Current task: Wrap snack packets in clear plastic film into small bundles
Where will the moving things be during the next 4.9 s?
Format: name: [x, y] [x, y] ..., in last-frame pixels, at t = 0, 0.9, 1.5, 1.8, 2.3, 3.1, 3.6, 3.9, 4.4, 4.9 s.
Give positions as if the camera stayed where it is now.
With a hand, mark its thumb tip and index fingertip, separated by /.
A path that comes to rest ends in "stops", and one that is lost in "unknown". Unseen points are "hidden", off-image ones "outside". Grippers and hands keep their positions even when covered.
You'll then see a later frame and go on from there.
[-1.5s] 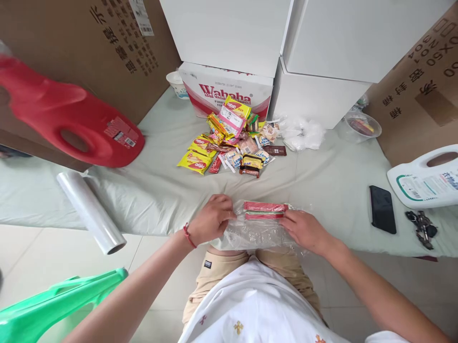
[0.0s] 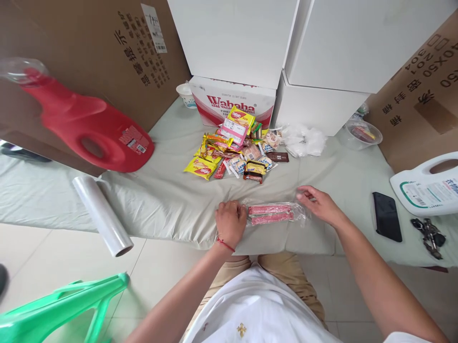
red and green snack packets: [270, 213] [268, 214] [271, 212] [274, 209] [277, 211] [280, 212] [276, 209] stops
clear plastic film sheet: [278, 213] [291, 208] [295, 207] [293, 207] [292, 209] [284, 211] [279, 209] [280, 208] [277, 209] [274, 208]
left hand: [242, 206]/[241, 210] [241, 211]/[236, 214] [260, 209]/[267, 211] [258, 211]/[265, 205] [268, 213]/[272, 202] [268, 214]/[272, 204] [265, 216]/[271, 200] [274, 217]/[283, 205] [277, 217]/[275, 202] [279, 215]/[271, 203]
right hand: [297, 199]/[295, 193] [264, 214]/[259, 205] [271, 215]/[262, 200] [275, 221]/[264, 211] [309, 206]/[311, 198] [296, 199]/[296, 203] [267, 233]/[267, 212] [265, 239]/[264, 216] [281, 213]/[273, 201] [279, 214]/[271, 198]

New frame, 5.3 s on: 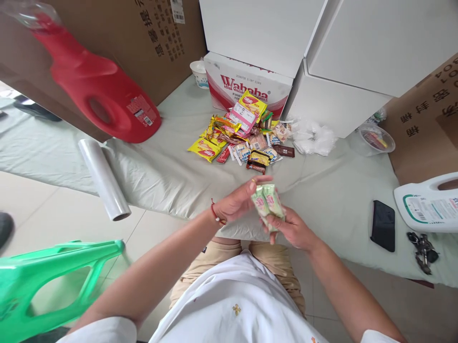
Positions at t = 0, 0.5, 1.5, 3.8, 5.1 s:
red and green snack packets: [268, 204] [260, 208] [254, 211] [372, 140] [372, 140]
clear plastic film sheet: [268, 204] [260, 208] [254, 211] [372, 140] [372, 140]
left hand: [259, 181]/[274, 178] [267, 198]/[260, 189] [262, 191]/[253, 188] [183, 229]/[166, 243] [277, 171]/[268, 173]
right hand: [269, 214]/[261, 211] [253, 223]/[252, 217] [251, 223]/[253, 205] unknown

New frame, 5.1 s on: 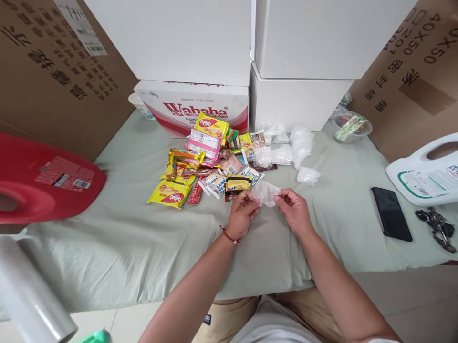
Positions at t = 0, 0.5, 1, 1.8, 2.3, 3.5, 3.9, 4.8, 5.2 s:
clear plastic film sheet: [265, 193] [264, 196] [258, 207] [270, 227] [255, 241] [230, 255] [249, 250] [297, 302] [284, 300]
left hand: [263, 199]/[254, 201] [249, 190]/[246, 193] [250, 192]/[246, 193] [257, 204]/[260, 202] [253, 207]/[250, 208] [237, 189]/[253, 189] [259, 196]/[253, 197] [246, 236]/[239, 243] [205, 282]/[182, 274]
right hand: [274, 197]/[275, 200] [285, 197]/[286, 198] [275, 205]/[278, 207] [302, 216]/[305, 217] [290, 208]/[294, 204] [293, 203]/[290, 202] [308, 232]/[301, 229] [361, 236]/[364, 233] [306, 211]/[307, 210]

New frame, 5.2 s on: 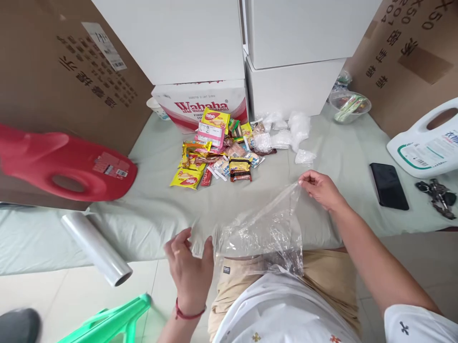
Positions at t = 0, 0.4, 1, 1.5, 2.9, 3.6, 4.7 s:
clear plastic film sheet: [266, 229] [274, 218] [266, 213] [251, 225] [251, 225] [251, 225] [256, 229]
yellow and dark brown snack packets: [240, 170] [240, 170] [240, 170] [240, 170] [254, 212] [258, 210] [258, 210]
left hand: [215, 236]/[198, 230] [238, 204]/[235, 212] [230, 207]/[227, 198] [241, 210]/[241, 194] [240, 209]/[237, 191] [224, 197]/[218, 184] [218, 227]/[218, 216]
right hand: [298, 183]/[300, 183] [305, 170]/[304, 165] [289, 193]/[291, 189] [284, 168]/[282, 166] [262, 221]/[258, 204] [265, 184]/[260, 170] [286, 206]/[276, 209]

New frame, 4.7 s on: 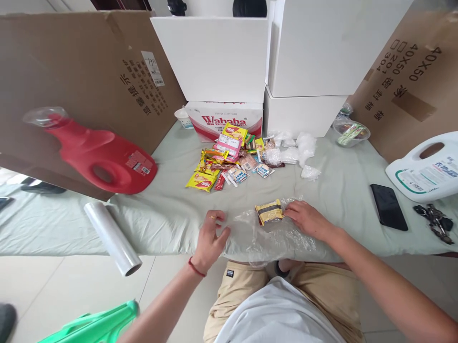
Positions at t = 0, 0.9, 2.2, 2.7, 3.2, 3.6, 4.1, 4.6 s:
clear plastic film sheet: [268, 229] [263, 232] [273, 231] [270, 229] [268, 227] [264, 229] [275, 225] [279, 224]
left hand: [229, 228]/[230, 218] [221, 216]/[221, 221] [249, 220]/[251, 216] [253, 234]/[238, 221] [235, 228]/[242, 226] [212, 229]/[223, 224] [252, 223]/[264, 219] [254, 228]/[246, 212]
right hand: [292, 216]/[282, 218] [289, 234]/[286, 241] [289, 233]/[290, 240] [281, 233]/[279, 239] [286, 231]/[286, 239] stops

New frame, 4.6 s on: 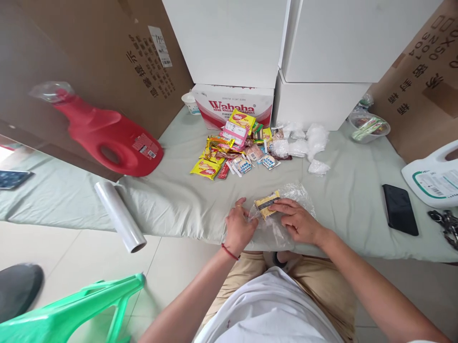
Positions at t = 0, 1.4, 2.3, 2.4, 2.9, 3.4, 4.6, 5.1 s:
clear plastic film sheet: [281, 217] [280, 210] [261, 194] [258, 193] [251, 190] [253, 195] [273, 230] [274, 232]
yellow and dark brown snack packets: [268, 205] [270, 202] [265, 205] [262, 204] [266, 200] [264, 203] [273, 211] [272, 213]
left hand: [255, 218]/[248, 203] [269, 214]/[281, 216] [270, 211]/[274, 212] [266, 210]/[269, 207] [263, 192]/[235, 176] [243, 185]/[242, 185] [268, 213]/[278, 212] [267, 213]/[278, 212]
right hand: [286, 224]/[287, 231] [290, 213]/[279, 213] [268, 206]/[272, 211] [265, 207]/[266, 212] [259, 213]/[256, 203] [255, 229]/[250, 206] [280, 229]/[285, 233] [285, 234]/[276, 228]

